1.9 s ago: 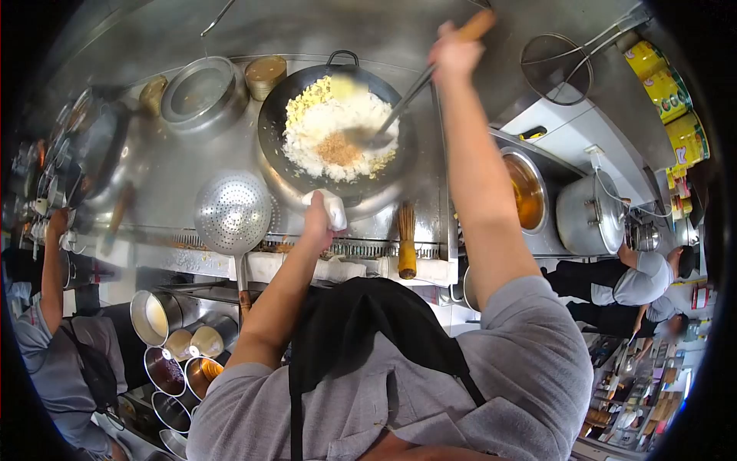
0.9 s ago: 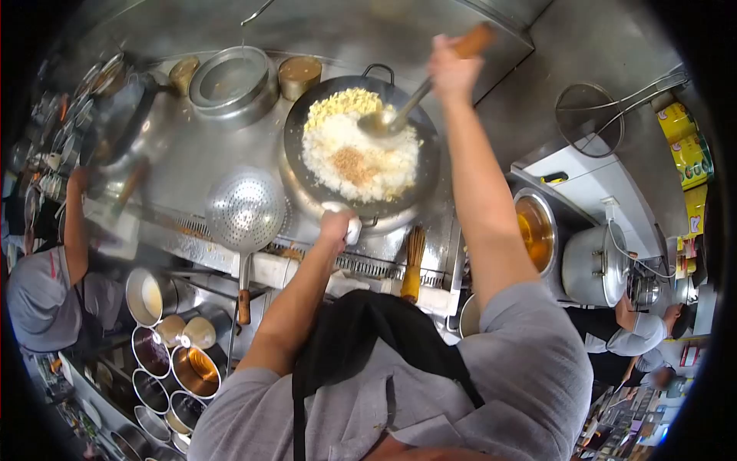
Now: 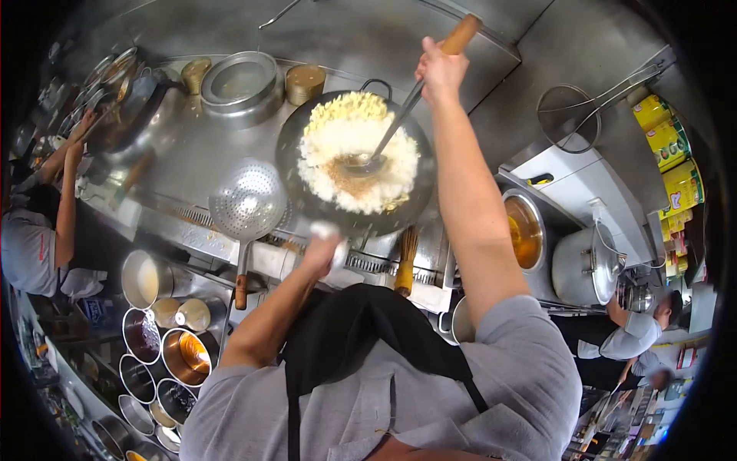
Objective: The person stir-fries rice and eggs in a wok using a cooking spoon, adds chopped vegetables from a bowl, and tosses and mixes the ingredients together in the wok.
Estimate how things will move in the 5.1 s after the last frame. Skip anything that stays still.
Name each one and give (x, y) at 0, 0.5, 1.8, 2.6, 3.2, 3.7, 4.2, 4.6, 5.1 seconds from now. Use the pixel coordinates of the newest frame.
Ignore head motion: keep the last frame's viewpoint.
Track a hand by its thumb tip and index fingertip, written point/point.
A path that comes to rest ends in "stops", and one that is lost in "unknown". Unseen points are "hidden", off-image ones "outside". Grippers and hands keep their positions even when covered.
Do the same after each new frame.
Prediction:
black wok: (356, 161) (346, 169) (362, 138) (355, 141) (356, 139) (350, 172) (353, 175) (352, 179) (359, 144)
metal ladle with wooden handle: (409, 104) (421, 122) (399, 81) (368, 81) (378, 98) (453, 97) (446, 106) (420, 117) (448, 91)
white cloth: (332, 244) (342, 229) (341, 208) (340, 208) (339, 209) (334, 248) (327, 239) (324, 249) (343, 209)
left hand: (341, 239)/(339, 233) (348, 213)/(349, 215) (348, 200)/(346, 205) (346, 199)/(346, 204) (344, 196)/(344, 202) (341, 226)/(343, 228) (333, 227)/(335, 230) (329, 236)/(331, 236) (350, 202)/(350, 204)
right hand: (426, 37)/(435, 43) (438, 18)/(443, 27) (405, 26)/(408, 36) (340, 35)/(357, 42) (373, 46)/(386, 55) outside/(536, 15) (493, 7)/(495, 19) (458, 23)/(460, 33) (485, 4)/(489, 19)

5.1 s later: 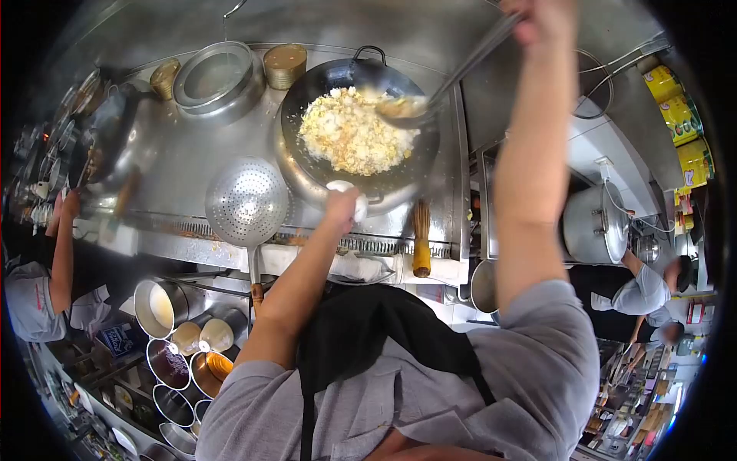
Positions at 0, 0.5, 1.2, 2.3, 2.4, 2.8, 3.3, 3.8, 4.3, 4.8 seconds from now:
black wok: (359, 127) (356, 127) (350, 186) (348, 182) (342, 181) (348, 183) (356, 177) (368, 124) (354, 124) (357, 120)
metal ladle with wooden handle: (466, 67) (396, 177) (375, 248) (364, 246) (358, 246) (364, 245) (380, 237) (439, 148) (365, 76) (390, 57)
white cloth: (352, 199) (354, 201) (322, 286) (305, 280) (297, 281) (304, 279) (298, 260) (345, 196) stops
left hand: (359, 191)/(359, 192) (357, 190)/(357, 192) (323, 274)/(325, 272) (312, 268)/(314, 268) (304, 268)/(304, 268) (311, 268)/(308, 266) (306, 247)/(303, 246) (349, 183)/(348, 180) (349, 187)/(347, 190) (350, 181)/(345, 182)
right hand: outside (416, 224)/(421, 210) (398, 293)/(403, 288) (402, 280)/(402, 278) (403, 280)/(403, 276) (401, 281)/(399, 280) (448, 295)/(440, 292) (435, 142)/(440, 145) (355, 14)/(368, 24) outside/(390, 9)

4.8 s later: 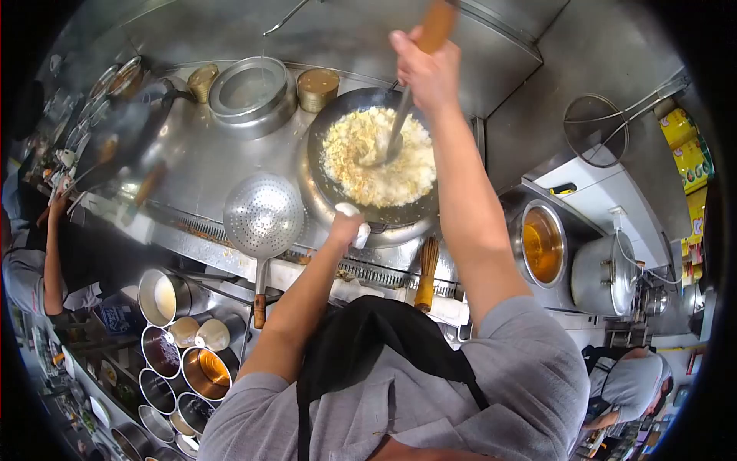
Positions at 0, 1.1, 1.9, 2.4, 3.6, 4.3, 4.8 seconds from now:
metal ladle with wooden handle: (405, 101) (389, 136) (385, 129) (400, 117) (423, 151) (386, 148) (443, 147)
right hand: (393, 37)/(409, 53) (373, 83)/(391, 100) (388, 77)/(399, 87) (401, 70)/(413, 77) (430, 72)/(438, 87) (395, 86)/(401, 104) (466, 74)/(470, 86)

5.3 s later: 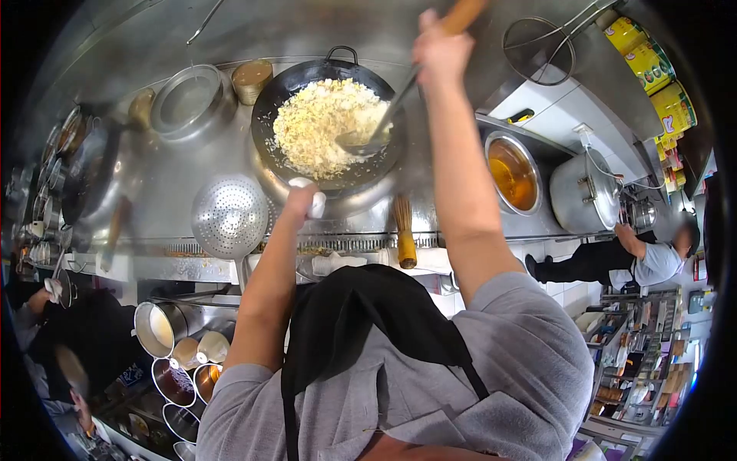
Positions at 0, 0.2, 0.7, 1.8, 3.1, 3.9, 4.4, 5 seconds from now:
metal ladle with wooden handle: (405, 88) (402, 82) (407, 89) (400, 83) (390, 76) (394, 57) (357, 64) (354, 90)
right hand: (423, 16)/(426, 32) (419, 9)/(423, 27) (429, 36)/(431, 48) (428, 26)/(430, 37) (407, 23)/(414, 33) outside/(409, 4) (357, 27)/(366, 38) (349, 25)/(361, 31)

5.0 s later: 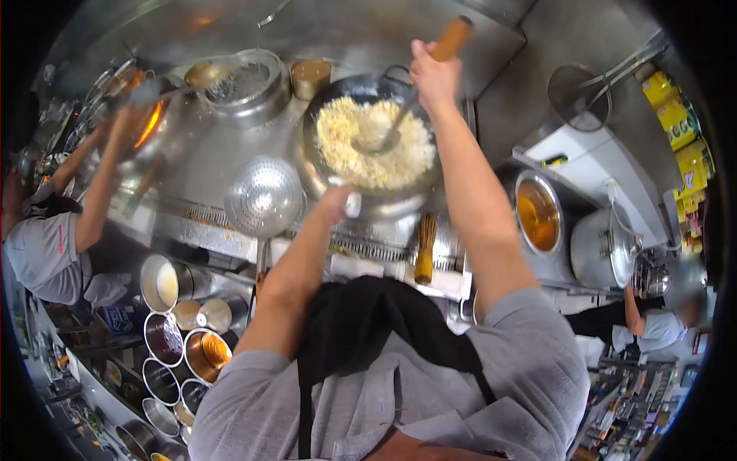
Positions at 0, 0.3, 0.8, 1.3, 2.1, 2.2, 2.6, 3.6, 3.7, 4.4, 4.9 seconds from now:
black wok: (374, 138) (365, 163) (369, 160) (366, 166) (371, 126) (371, 125) (372, 126) (371, 130) stops
metal ladle with wooden handle: (409, 101) (470, 88) (440, 116) (436, 89) (424, 56) (384, 93) (387, 97) (391, 99) (401, 90) (396, 86) (376, 104)
white cloth: (349, 201) (351, 241) (348, 220) (336, 254) (358, 198) stops
left hand: (356, 192)/(356, 190) (355, 218)/(357, 217) (356, 214)/(358, 218) (343, 244)/(343, 238) (363, 188)/(362, 189) (362, 186)/(360, 187) (362, 189)/(361, 191) stops
right hand: (415, 42)/(425, 50) outside/(541, 1) (480, 14)/(485, 27) (470, 16)/(472, 30) outside/(444, 4) (395, 37)/(400, 49) (387, 63)/(396, 73) (400, 58)/(407, 74) (402, 42)/(413, 53) (391, 13)/(400, 28) (384, 50)/(393, 60)

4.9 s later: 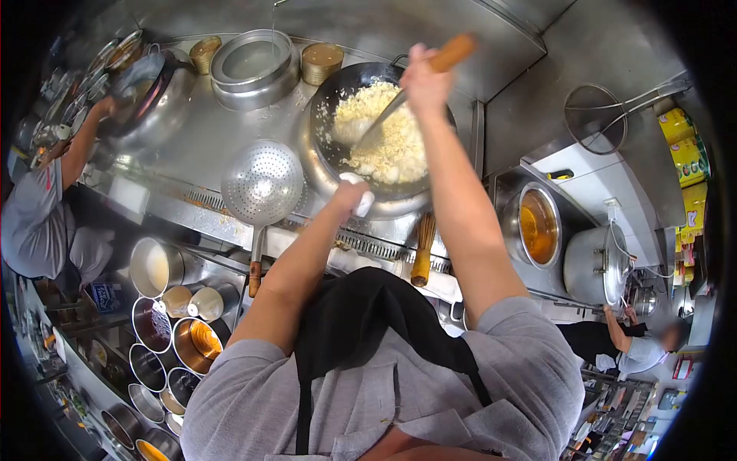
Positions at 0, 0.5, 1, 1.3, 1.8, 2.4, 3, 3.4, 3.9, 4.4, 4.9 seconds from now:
black wok: (381, 129) (383, 127) (383, 127) (383, 127) (383, 127) (383, 127) (383, 127) (389, 128) (396, 129) stops
metal ladle with wooden handle: (397, 101) (426, 95) (434, 94) (433, 92) (426, 115) (443, 102) (409, 105) (450, 115) (499, 137) (475, 125) (483, 123)
white cloth: (362, 196) (352, 202) (296, 237) (284, 250) (297, 240) (313, 236) (312, 234) (362, 205) (364, 196) stops
left hand: (367, 187)/(366, 190) (359, 185)/(361, 191) (290, 221)/(301, 225) (279, 234)/(289, 237) (294, 224)/(303, 227) (315, 217)/(321, 221) (314, 210)/(322, 218) (358, 184)/(367, 195) (372, 188)/(369, 186) (361, 172)/(370, 185) (371, 186)/(369, 188)
right hand: (413, 46)/(421, 58) (445, 18)/(449, 40) (461, 22)/(464, 39) (450, 13)/(453, 27) (437, 56)/(441, 68) (453, 27)/(455, 44) (406, 53)/(413, 67) (475, 60)/(471, 72) (534, 96)/(532, 108) (509, 91)/(505, 100) (497, 77)/(495, 94)

